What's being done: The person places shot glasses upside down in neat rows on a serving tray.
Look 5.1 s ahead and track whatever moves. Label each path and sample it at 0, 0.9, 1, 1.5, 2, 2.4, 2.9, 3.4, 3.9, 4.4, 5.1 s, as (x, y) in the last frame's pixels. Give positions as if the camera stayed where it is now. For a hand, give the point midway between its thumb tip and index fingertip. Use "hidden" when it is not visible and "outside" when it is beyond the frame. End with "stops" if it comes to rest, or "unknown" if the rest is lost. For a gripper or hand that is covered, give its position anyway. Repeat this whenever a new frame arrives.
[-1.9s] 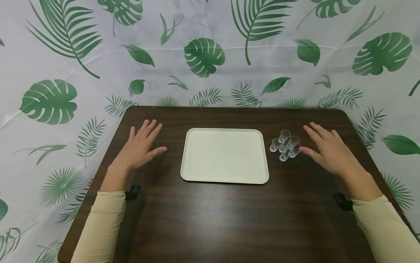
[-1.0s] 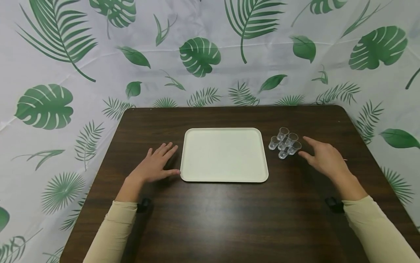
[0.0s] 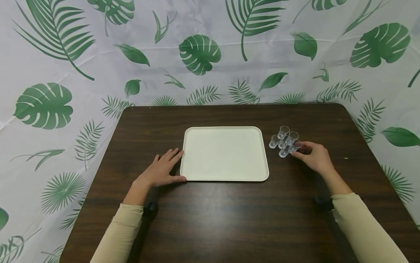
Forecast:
clear shot glass: (295, 147) (300, 145) (302, 143) (289, 126) (246, 134) (217, 145) (195, 147) (190, 148) stops
right hand: (296, 148) (300, 147) (302, 145) (292, 128) (247, 134) (219, 140) (195, 143) (190, 146) (190, 145) (200, 144) (235, 141)

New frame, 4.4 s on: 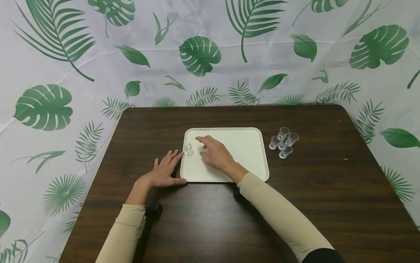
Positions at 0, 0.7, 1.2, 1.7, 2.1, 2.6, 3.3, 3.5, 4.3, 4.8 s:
clear shot glass: (285, 152) (285, 152) (285, 152) (286, 152) (285, 152) (285, 152) (288, 152) (289, 151) (292, 129) (258, 126)
right hand: (200, 145) (235, 142) (287, 144) (289, 152) (286, 154) (286, 153) (288, 153) (289, 153) (293, 131) (262, 125)

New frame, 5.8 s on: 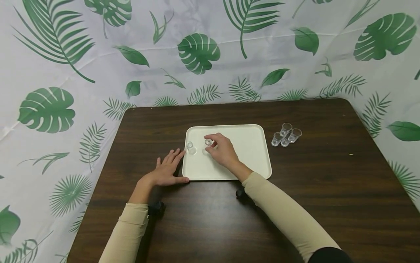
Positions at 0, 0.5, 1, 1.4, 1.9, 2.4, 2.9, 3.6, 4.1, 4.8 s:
right hand: (207, 142) (201, 144) (200, 145) (201, 146) (206, 146) (215, 142) (246, 132) (302, 122) (302, 132) (294, 137)

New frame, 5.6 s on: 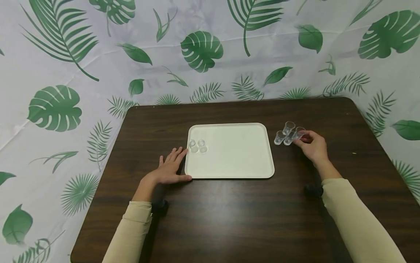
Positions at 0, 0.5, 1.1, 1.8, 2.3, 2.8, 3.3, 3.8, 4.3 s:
clear shot glass: (298, 134) (305, 131) (314, 119) (267, 120) (231, 138) (217, 144) (213, 146) stops
right hand: (299, 136) (303, 134) (313, 123) (272, 120) (233, 133) (217, 141) (212, 142) (212, 143) (222, 143)

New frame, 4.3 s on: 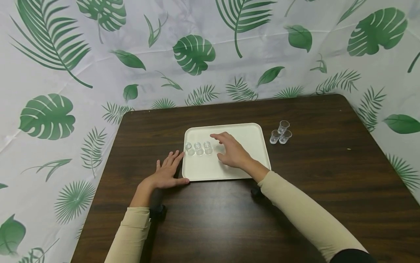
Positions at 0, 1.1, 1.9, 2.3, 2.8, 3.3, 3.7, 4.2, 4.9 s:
clear shot glass: (285, 137) (285, 137) (284, 137) (285, 137) (285, 137) (286, 137) (288, 136) (291, 133) (285, 116)
right hand: (217, 144) (296, 131) (285, 139) (284, 139) (285, 139) (285, 140) (287, 138) (293, 135) (287, 118)

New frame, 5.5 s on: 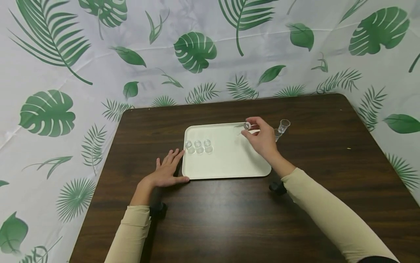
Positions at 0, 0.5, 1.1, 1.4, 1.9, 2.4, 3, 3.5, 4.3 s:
clear shot glass: (243, 127) (224, 141) (218, 144) stops
right hand: (246, 126) (226, 137) (219, 141) (219, 142) (229, 137) (274, 116) (293, 123) (284, 127) (284, 128)

